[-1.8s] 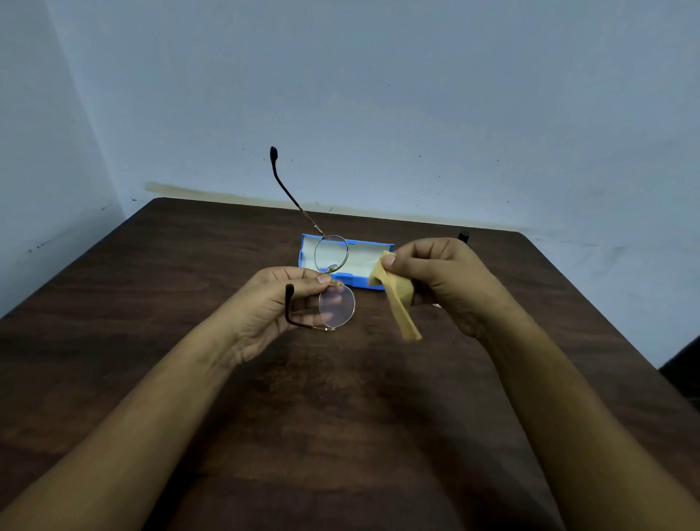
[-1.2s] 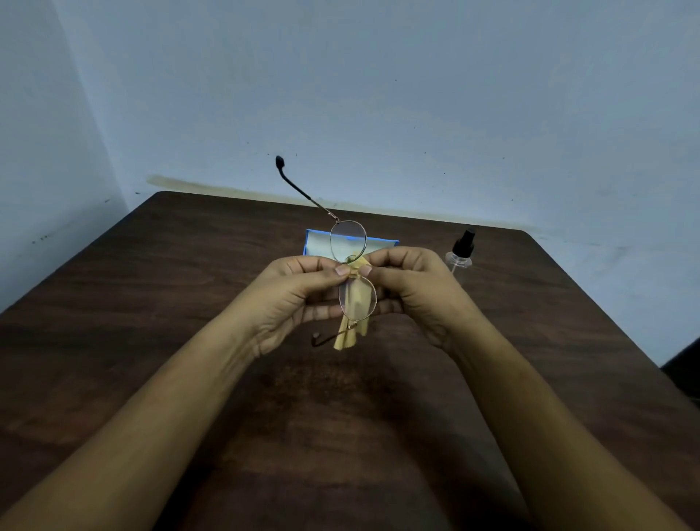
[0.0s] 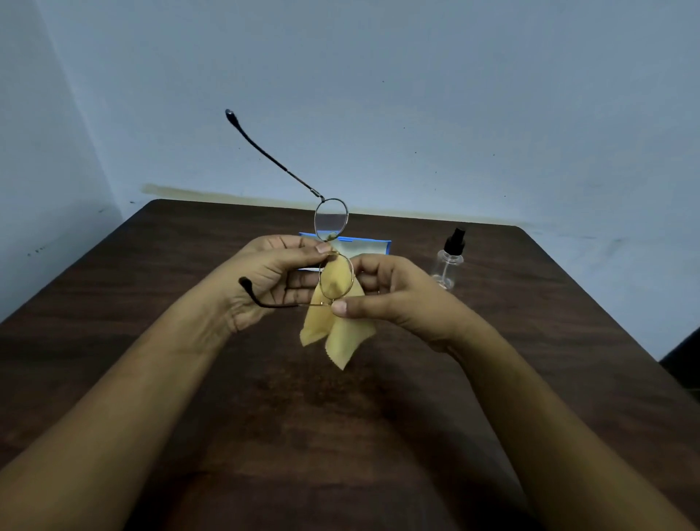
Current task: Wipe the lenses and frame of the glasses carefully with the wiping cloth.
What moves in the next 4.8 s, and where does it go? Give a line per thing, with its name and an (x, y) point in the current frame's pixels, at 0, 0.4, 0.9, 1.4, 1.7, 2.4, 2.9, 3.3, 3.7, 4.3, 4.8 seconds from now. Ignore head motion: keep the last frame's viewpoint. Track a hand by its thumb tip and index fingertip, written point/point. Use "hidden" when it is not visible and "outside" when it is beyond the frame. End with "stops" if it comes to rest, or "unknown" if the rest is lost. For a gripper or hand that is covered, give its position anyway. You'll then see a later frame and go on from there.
round wire-frame glasses: (332, 249) (311, 245) (345, 274) (302, 259) (316, 281) (323, 272) (330, 277) (332, 269) (335, 267) (342, 273) (341, 280)
yellow wiping cloth: (339, 312) (360, 303) (358, 314) (366, 293) (380, 281) (360, 300) (337, 303) (329, 306) (336, 306) (339, 315) (339, 320)
left hand: (328, 250)/(336, 256) (310, 251)/(318, 257) (339, 277)/(340, 281) (298, 265)/(306, 268) (312, 285)/(316, 289) (320, 276)/(323, 278) (327, 285)/(332, 285) (328, 274)/(331, 283) (330, 272)/(333, 276) (338, 280)/(340, 287) (338, 285)/(339, 296)
right hand: (340, 309)/(336, 288) (358, 281)/(359, 290) (352, 288)/(347, 295) (393, 261)/(388, 268) (389, 260)/(389, 270) (372, 285)/(364, 286) (372, 306)/(355, 300) (335, 292)/(358, 298) (346, 294)/(334, 293) (338, 305)/(344, 302) (344, 302)/(340, 311)

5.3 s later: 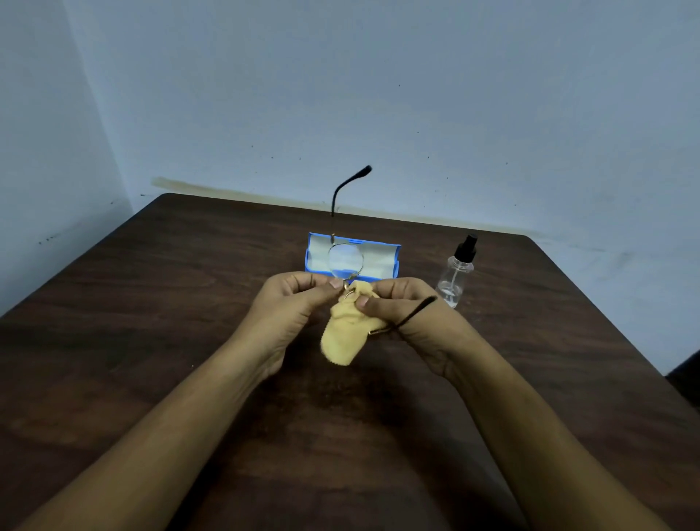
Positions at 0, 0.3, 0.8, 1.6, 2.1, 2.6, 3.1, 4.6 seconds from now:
round wire-frame glasses: (348, 281) (374, 266) (381, 274) (366, 275) (370, 272) (359, 279) (353, 280) (349, 280)
yellow wiping cloth: (349, 323) (362, 303) (361, 300) (361, 307) (358, 305) (353, 310) (354, 312) (350, 307)
left hand: (343, 284)/(347, 294) (358, 306)/(349, 312) (343, 282)/(346, 294) (358, 296)/(357, 301) (363, 301)/(367, 307) (355, 313)/(348, 308) (355, 306)/(355, 306) (344, 294)/(345, 301)
right hand: (354, 301)/(346, 308) (374, 284)/(361, 290) (363, 288)/(353, 293) (365, 294)/(372, 302) (366, 298)/(364, 294) (361, 302)/(366, 303) (358, 299)/(368, 309) (358, 313)/(363, 309)

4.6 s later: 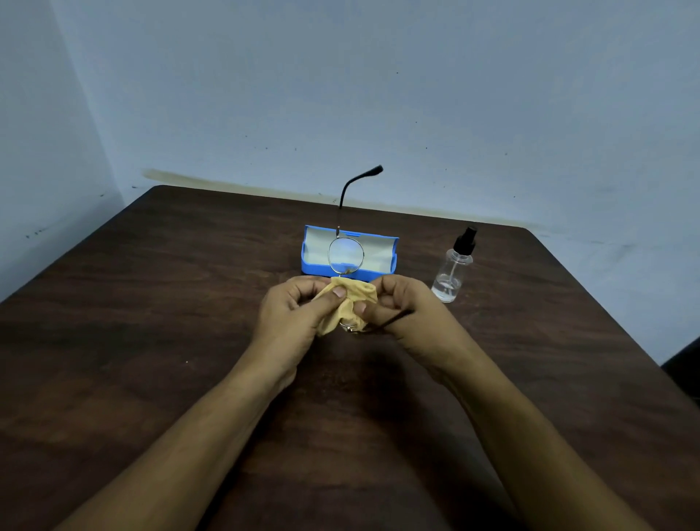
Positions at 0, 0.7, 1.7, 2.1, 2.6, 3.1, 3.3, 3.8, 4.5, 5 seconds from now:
round wire-frame glasses: (346, 276) (340, 277) (328, 279) (348, 275) (346, 285) (349, 291) (348, 293) (339, 289) (341, 300) (344, 313)
yellow wiping cloth: (347, 303) (350, 300) (347, 299) (347, 301) (343, 318) (337, 325) (331, 327) (331, 327) (368, 266) (342, 285)
left hand: (341, 290)/(342, 298) (358, 292)/(354, 314) (349, 310)/(350, 309) (336, 298)/(337, 297) (338, 296)/(341, 295) (341, 297)/(343, 298) (342, 296)/(343, 297) (337, 293)/(338, 299) (339, 299)/(336, 313) (343, 311)/(339, 319)
right hand: (355, 310)/(360, 306) (358, 288)/(367, 306) (351, 300)/(353, 302) (359, 299)/(352, 301) (356, 311)/(360, 314) (340, 322)/(345, 318) (344, 318)/(335, 315) (341, 307)/(344, 323) (374, 259)/(363, 268) (336, 289)/(355, 284)

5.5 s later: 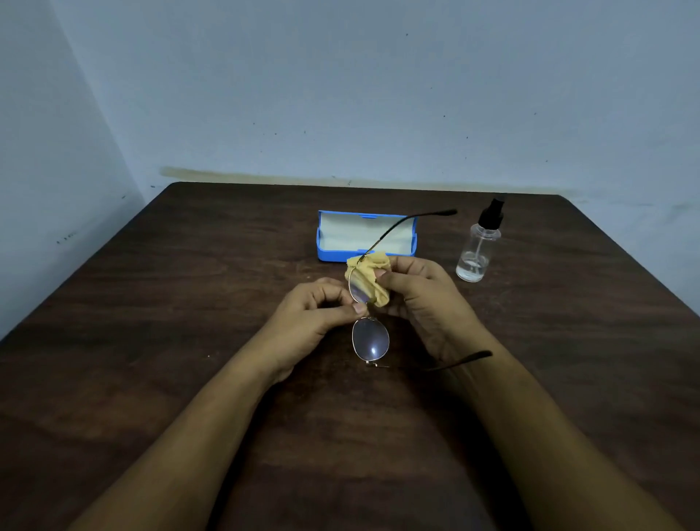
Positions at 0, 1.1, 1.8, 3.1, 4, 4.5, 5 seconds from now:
yellow wiping cloth: (370, 277) (370, 293) (372, 282) (376, 277) (391, 252) (379, 263) (382, 258)
right hand: (370, 278)/(360, 277) (356, 305)/(359, 298) (365, 277)/(363, 294) (374, 277)/(374, 292) (389, 258)/(382, 271) (369, 274)/(367, 271) (380, 271)/(375, 264)

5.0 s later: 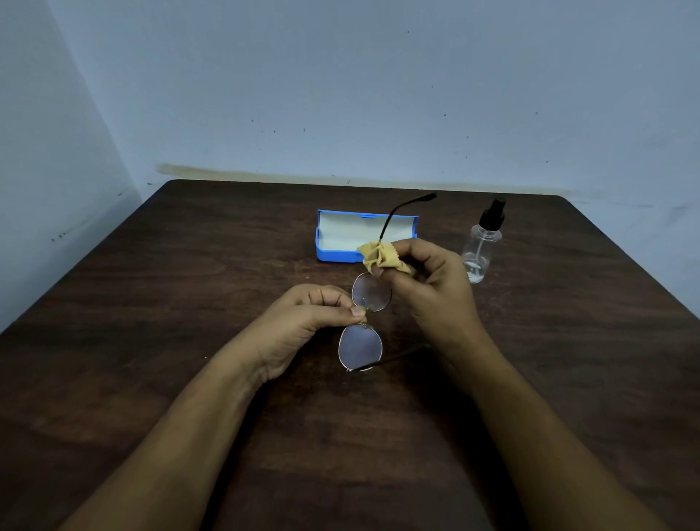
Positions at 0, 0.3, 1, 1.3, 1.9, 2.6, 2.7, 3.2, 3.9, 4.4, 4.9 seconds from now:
round wire-frame glasses: (365, 317) (367, 317) (311, 247) (302, 249) (312, 250) (358, 277) (359, 278) (362, 282) (378, 268) (383, 260) (382, 254)
yellow wiping cloth: (382, 258) (390, 251) (378, 267) (355, 271) (396, 266) (372, 279) (366, 284) (363, 298) (373, 285) (377, 272) (372, 269)
left hand: (364, 319)/(363, 324) (364, 318)/(364, 323) (306, 248)/(305, 249) (301, 249)/(299, 250) (309, 252)/(312, 254) (352, 276)/(356, 284) (352, 277)/(354, 286) (356, 284)/(352, 284) (337, 280)/(375, 265) (352, 313)/(360, 270) (338, 282)/(338, 273)
right hand: (380, 272)/(375, 264) (380, 259)/(382, 255) (375, 270)/(368, 267) (352, 274)/(347, 260) (390, 258)/(389, 249) (374, 271)/(365, 280) (371, 275)/(363, 286) (368, 285)/(355, 294) (376, 273)/(364, 271) (384, 267)/(367, 262) (383, 261)/(372, 257)

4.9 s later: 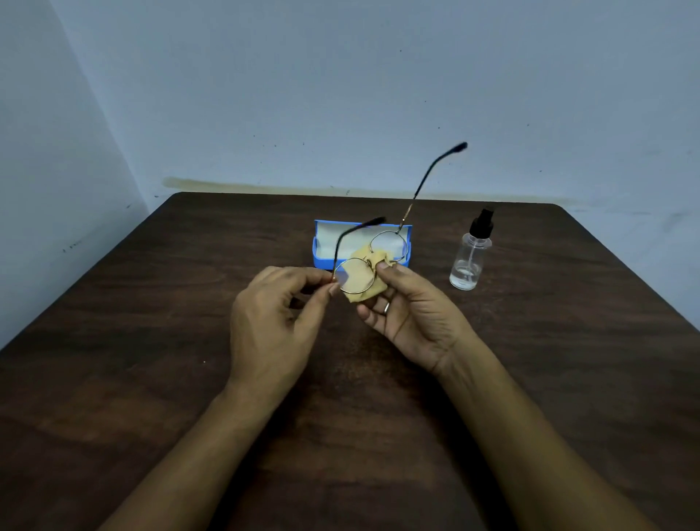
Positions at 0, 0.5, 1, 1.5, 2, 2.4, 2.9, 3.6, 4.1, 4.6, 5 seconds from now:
round wire-frame glasses: (372, 259) (387, 263) (371, 272) (326, 268) (349, 333) (347, 343) (347, 349) (357, 331) (359, 328) (364, 333) (368, 349)
yellow wiping cloth: (363, 274) (376, 266) (371, 281) (385, 288) (352, 335) (357, 341) (361, 341) (366, 304) (368, 273) (356, 298) (358, 323)
left hand: (329, 287)/(329, 277) (338, 293)/(335, 290) (319, 287)/(321, 285) (274, 274)/(278, 269) (309, 299)/(311, 296) (317, 301)/(322, 295) (318, 301)/(321, 295) (313, 297)/(316, 295) (316, 296)/(320, 293) (326, 295)/(331, 288) (342, 303)/(347, 298)
right hand: (373, 266)/(363, 263) (377, 265)/(363, 257) (366, 279)/(360, 270) (389, 281)/(377, 281) (361, 323)/(350, 333) (352, 335)/(349, 350) (355, 336)/(353, 348) (368, 291)/(359, 311) (381, 276)/(366, 283) (360, 285)/(345, 295) (346, 330)/(348, 325)

